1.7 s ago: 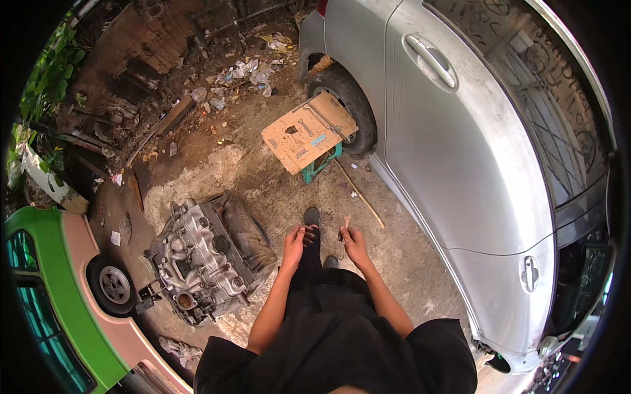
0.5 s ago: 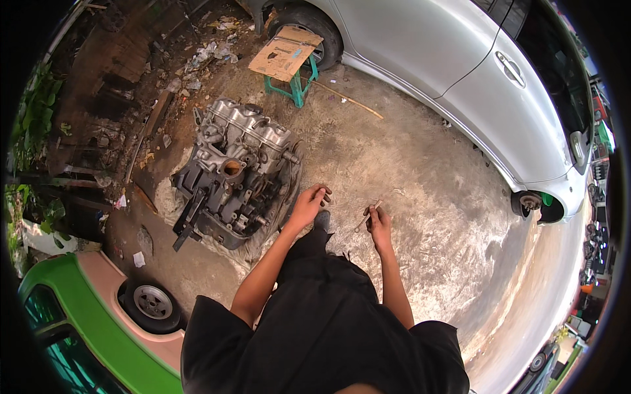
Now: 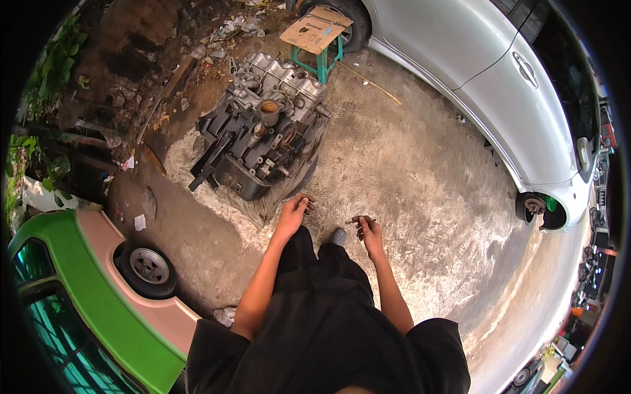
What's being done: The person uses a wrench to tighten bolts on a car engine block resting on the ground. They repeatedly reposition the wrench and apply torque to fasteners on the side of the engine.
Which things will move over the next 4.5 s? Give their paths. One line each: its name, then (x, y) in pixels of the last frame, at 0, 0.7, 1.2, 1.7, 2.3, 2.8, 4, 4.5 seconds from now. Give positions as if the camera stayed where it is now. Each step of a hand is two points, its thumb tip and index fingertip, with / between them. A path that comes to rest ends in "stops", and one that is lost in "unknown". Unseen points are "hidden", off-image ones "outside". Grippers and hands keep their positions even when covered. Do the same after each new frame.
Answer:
metal wrench: (359, 221) (311, 200) (313, 168) (307, 165) (305, 158) (310, 155) (292, 175) (301, 170)
left hand: (306, 197)/(313, 200) (264, 158)/(268, 156) (277, 165)/(289, 150) stops
right hand: (362, 217)/(354, 220) (321, 196)/(318, 198) (313, 162)/(314, 168) (308, 156)/(312, 162) (304, 151)/(309, 157) (312, 147)/(314, 154) (292, 182)/(293, 171) (301, 169)/(306, 167)

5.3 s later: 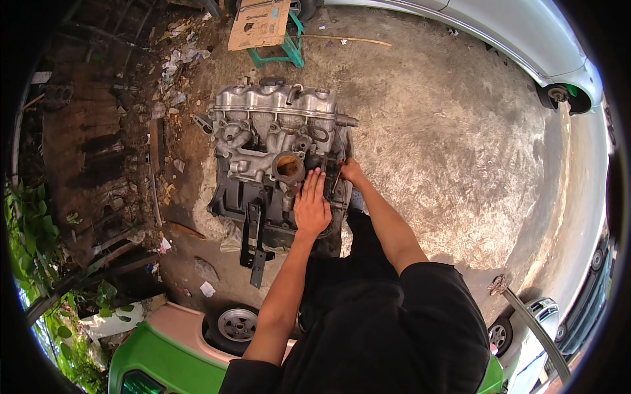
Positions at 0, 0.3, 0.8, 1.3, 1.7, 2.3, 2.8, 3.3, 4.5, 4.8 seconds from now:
metal wrench: (338, 177) (337, 170) (338, 181) (343, 194) (356, 175) (342, 176) (339, 171) (339, 171) (341, 179) (342, 173)
right hand: (340, 161)/(343, 165) (337, 160)/(340, 164) (336, 188)/(342, 176) (348, 200)/(349, 190) (358, 169)/(359, 169) (341, 162)/(348, 164) (338, 155)/(344, 161) (338, 162)/(348, 161) (345, 162)/(352, 166) (342, 157)/(347, 163)

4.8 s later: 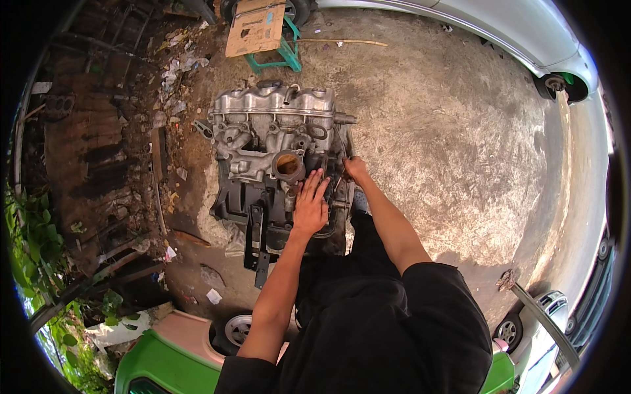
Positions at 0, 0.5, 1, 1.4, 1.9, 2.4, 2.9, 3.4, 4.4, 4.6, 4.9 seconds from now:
metal wrench: (344, 173) (341, 171) (341, 197) (356, 176) (351, 176) (344, 180) (345, 180) (339, 180) (354, 189) (357, 177) (344, 178)
right hand: (343, 157)/(348, 163) (339, 162)/(347, 163) (340, 203)/(345, 194) (354, 175)/(358, 174) (355, 159)/(356, 164) (339, 179)/(340, 178) (343, 172)/(344, 172) (338, 172)/(340, 170) (354, 188)/(360, 183) (355, 173)/(357, 173) (343, 170)/(345, 173)

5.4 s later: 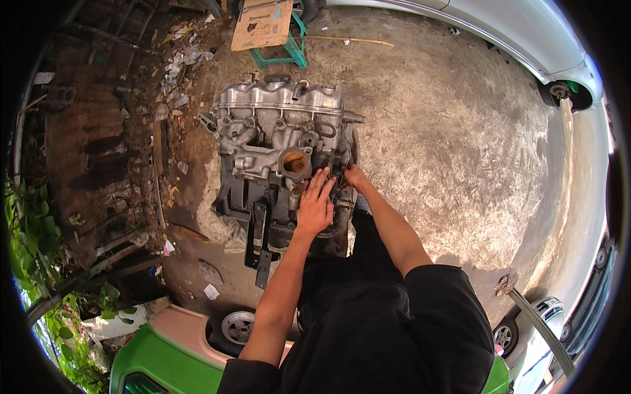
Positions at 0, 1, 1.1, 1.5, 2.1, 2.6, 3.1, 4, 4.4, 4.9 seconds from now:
metal wrench: (341, 177) (356, 179) (353, 177) (346, 178) (343, 179) (344, 178) (344, 179) (364, 177) (348, 178) (343, 180)
right hand: (342, 167)/(343, 172) (357, 171)/(358, 174) (354, 169)/(354, 172) (343, 166)/(344, 169) (341, 168)/(346, 172) (342, 168)/(345, 170) (343, 170)/(348, 170) (362, 176)/(361, 179) (347, 169)/(349, 171) (341, 168)/(345, 172)

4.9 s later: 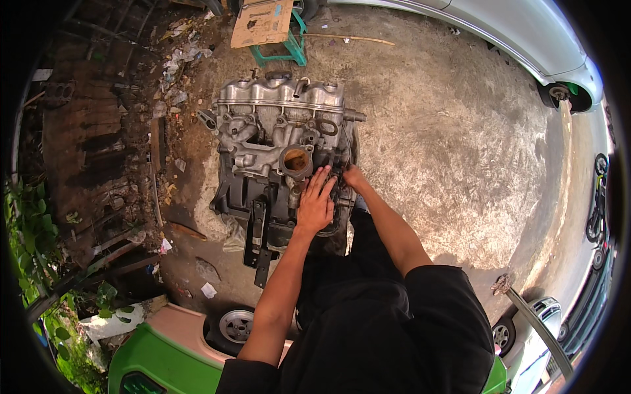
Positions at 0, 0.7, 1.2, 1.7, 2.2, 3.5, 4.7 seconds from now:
metal wrench: (342, 178) (353, 194) (354, 182) (346, 183) (343, 180) (352, 174) (344, 175)
right hand: (340, 166)/(345, 170) (352, 194)/(356, 191) (352, 173)/(355, 177) (344, 173)/(346, 175) (342, 170)/(342, 172) (350, 171)/(351, 171) (341, 168)/(344, 170)

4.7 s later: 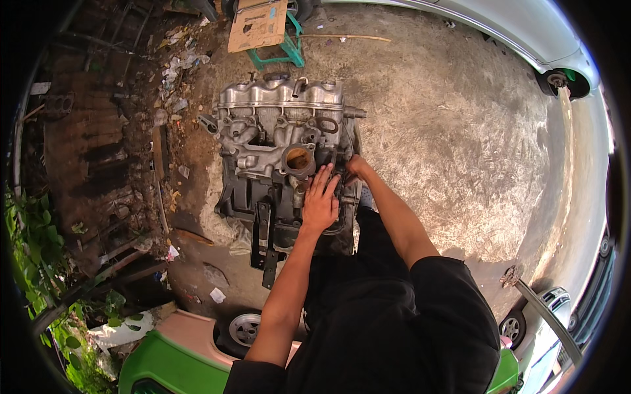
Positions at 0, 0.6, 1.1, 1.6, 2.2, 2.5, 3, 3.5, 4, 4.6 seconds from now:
metal wrench: (348, 173) (351, 189) (364, 172) (356, 171) (350, 171) (349, 169) (349, 195) (370, 176) (372, 166) (351, 169)
right hand: (344, 166)/(347, 168) (351, 190)/(355, 184) (364, 166)/(364, 174) (349, 161)/(354, 168) (346, 163)/(350, 167) (347, 161)/(349, 164) (346, 194)/(352, 190) (367, 178)/(370, 174) (370, 160)/(369, 165) (347, 162)/(355, 167)

